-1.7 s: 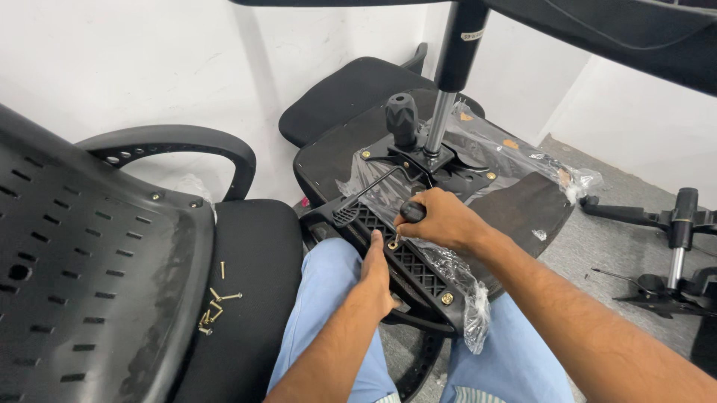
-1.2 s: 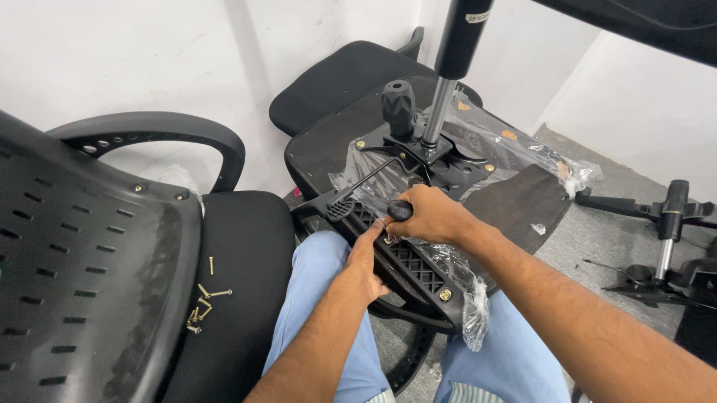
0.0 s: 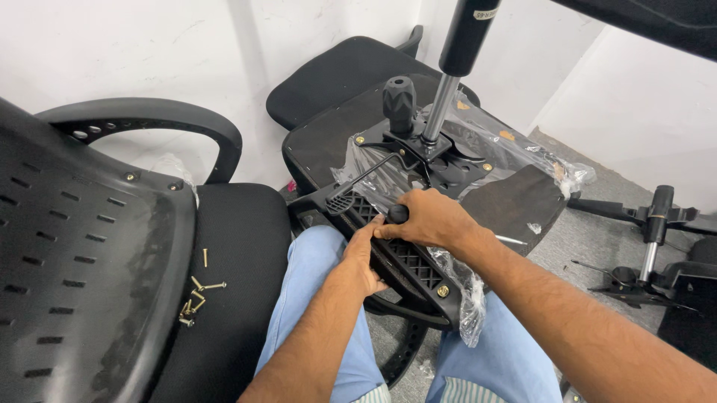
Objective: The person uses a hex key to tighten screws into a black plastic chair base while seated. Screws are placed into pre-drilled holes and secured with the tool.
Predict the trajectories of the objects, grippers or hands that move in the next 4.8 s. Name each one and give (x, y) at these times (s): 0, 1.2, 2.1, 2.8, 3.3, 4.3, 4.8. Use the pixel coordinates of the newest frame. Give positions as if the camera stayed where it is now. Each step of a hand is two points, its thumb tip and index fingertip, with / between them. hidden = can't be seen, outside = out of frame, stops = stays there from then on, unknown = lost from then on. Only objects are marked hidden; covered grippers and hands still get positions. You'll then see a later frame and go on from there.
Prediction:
black-handled screwdriver: (410, 217) (407, 222) (405, 162) (401, 173) (398, 175) (392, 178) (389, 175)
left hand: (379, 214)/(396, 233) (382, 213)/(394, 237) (379, 215)/(386, 244) (380, 214)/(389, 241) stops
right hand: (384, 229)/(404, 223) (387, 233)/(394, 226) (395, 159)/(392, 114) (391, 176)/(390, 130) (388, 177)/(385, 131) (383, 182)/(372, 122) (366, 184)/(383, 126)

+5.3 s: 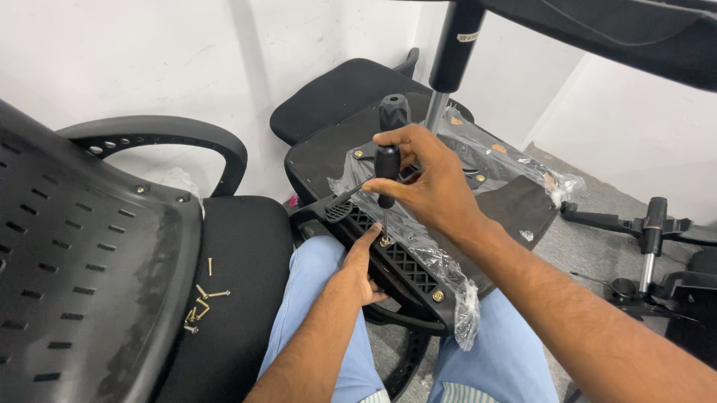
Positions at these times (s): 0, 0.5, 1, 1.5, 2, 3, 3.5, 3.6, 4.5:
right hand: (365, 189)/(378, 139) (388, 182)/(376, 137) (375, 191)/(370, 143) (370, 193)/(378, 146) (385, 192)/(375, 142) (374, 192)/(382, 143) (385, 194)/(389, 144) (382, 195)/(390, 143) (376, 187)/(394, 141)

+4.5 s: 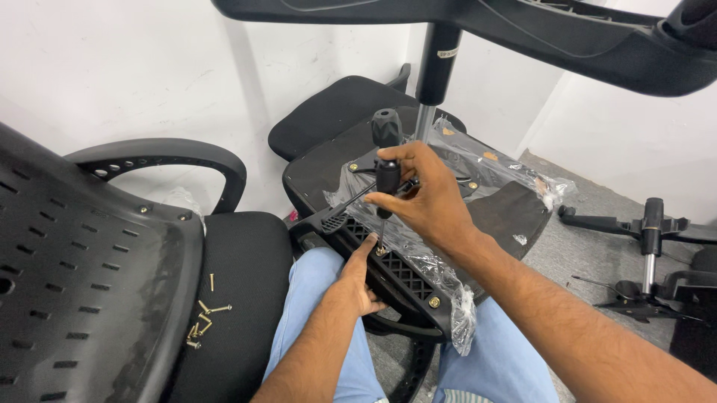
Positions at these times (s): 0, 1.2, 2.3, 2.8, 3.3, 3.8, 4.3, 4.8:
right hand: (367, 199)/(382, 155) (371, 208)/(368, 153) (380, 192)/(393, 154) (381, 193)/(380, 151) (365, 196)/(385, 156) (375, 191)/(386, 155) (376, 194)/(387, 157) (377, 196)/(390, 162)

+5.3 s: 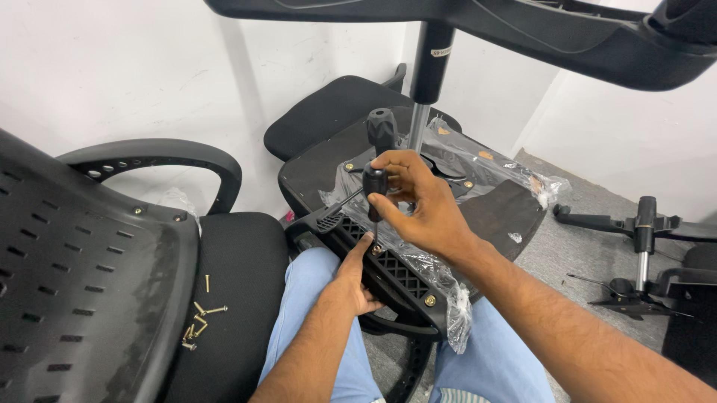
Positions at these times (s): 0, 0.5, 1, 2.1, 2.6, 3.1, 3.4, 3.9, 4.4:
right hand: (371, 201)/(378, 164) (366, 194)/(381, 157) (370, 200)/(385, 161) (368, 196)/(385, 162) (365, 210)/(357, 163) (371, 202)/(370, 157) (363, 204)/(375, 158) (365, 203)/(375, 160) (363, 207)/(367, 163)

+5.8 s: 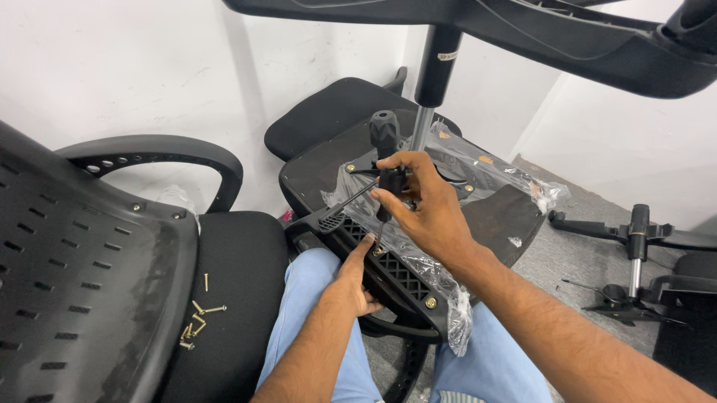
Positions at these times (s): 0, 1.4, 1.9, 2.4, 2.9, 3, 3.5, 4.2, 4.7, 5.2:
black-handled screwdriver: (388, 201) (384, 201) (382, 201) (383, 204) (376, 202) (377, 202) (373, 202) (376, 202) stops
right hand: (375, 196)/(390, 164) (374, 203)/(380, 157) (370, 208)/(387, 160) (371, 206)/(392, 166) (375, 207)/(374, 164) (370, 207)/(373, 165) (374, 208)/(370, 165) (374, 206)/(377, 164) (373, 206)/(386, 167) (378, 202)/(387, 165)

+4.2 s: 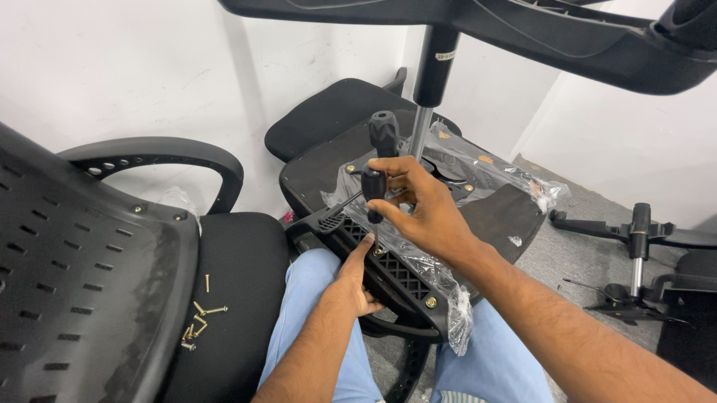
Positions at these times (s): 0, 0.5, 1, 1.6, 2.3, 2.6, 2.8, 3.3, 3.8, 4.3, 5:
right hand: (372, 207)/(375, 165) (371, 206)/(383, 168) (376, 203)/(385, 166) (377, 203)/(377, 164) (377, 204)/(375, 165) (365, 206)/(370, 165) (364, 205)/(381, 162) (373, 203)/(389, 158) (374, 207)/(372, 162) (376, 209)/(374, 162) (375, 207)/(389, 164)

